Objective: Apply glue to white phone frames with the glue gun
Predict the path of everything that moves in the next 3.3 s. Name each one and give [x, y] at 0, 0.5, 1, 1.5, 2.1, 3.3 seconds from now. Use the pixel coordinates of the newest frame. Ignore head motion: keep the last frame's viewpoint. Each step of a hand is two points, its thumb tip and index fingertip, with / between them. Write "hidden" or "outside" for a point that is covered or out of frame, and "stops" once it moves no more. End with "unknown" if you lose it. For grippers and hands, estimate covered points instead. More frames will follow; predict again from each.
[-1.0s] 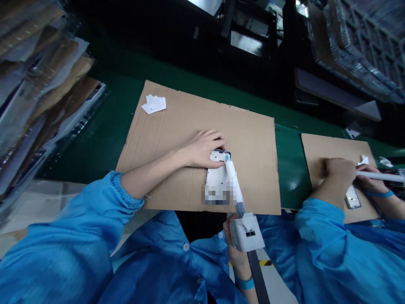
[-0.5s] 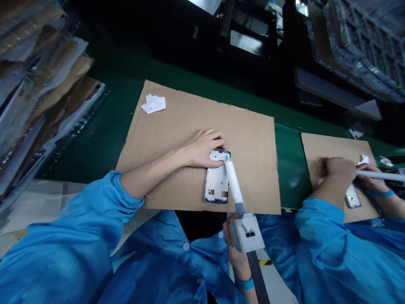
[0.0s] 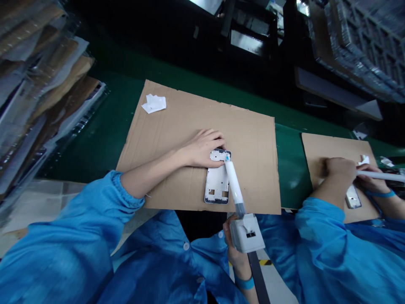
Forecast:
glue gun with white tube: [242, 215] [242, 215] [242, 214] [243, 213] [243, 214] [297, 201]
left hand: [222, 163]/[222, 153] [222, 163]/[222, 153] [222, 163]/[222, 153] [222, 162]/[222, 153] [222, 163]/[222, 153] [221, 181]/[229, 142]
right hand: [355, 171]/[359, 172] [356, 176]/[359, 172] [356, 174]/[358, 172] [354, 175]/[358, 171] [355, 176]/[357, 171] [273, 199]/[270, 184]

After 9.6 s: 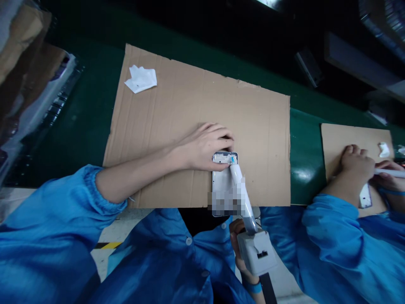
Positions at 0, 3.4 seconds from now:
right hand: [348, 151]/[348, 149] [340, 158]/[326, 156]

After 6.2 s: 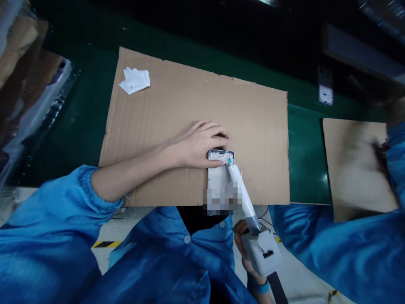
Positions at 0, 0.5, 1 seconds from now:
left hand: [223, 164]/[222, 153] [224, 164]/[223, 152] [217, 164]/[225, 123]

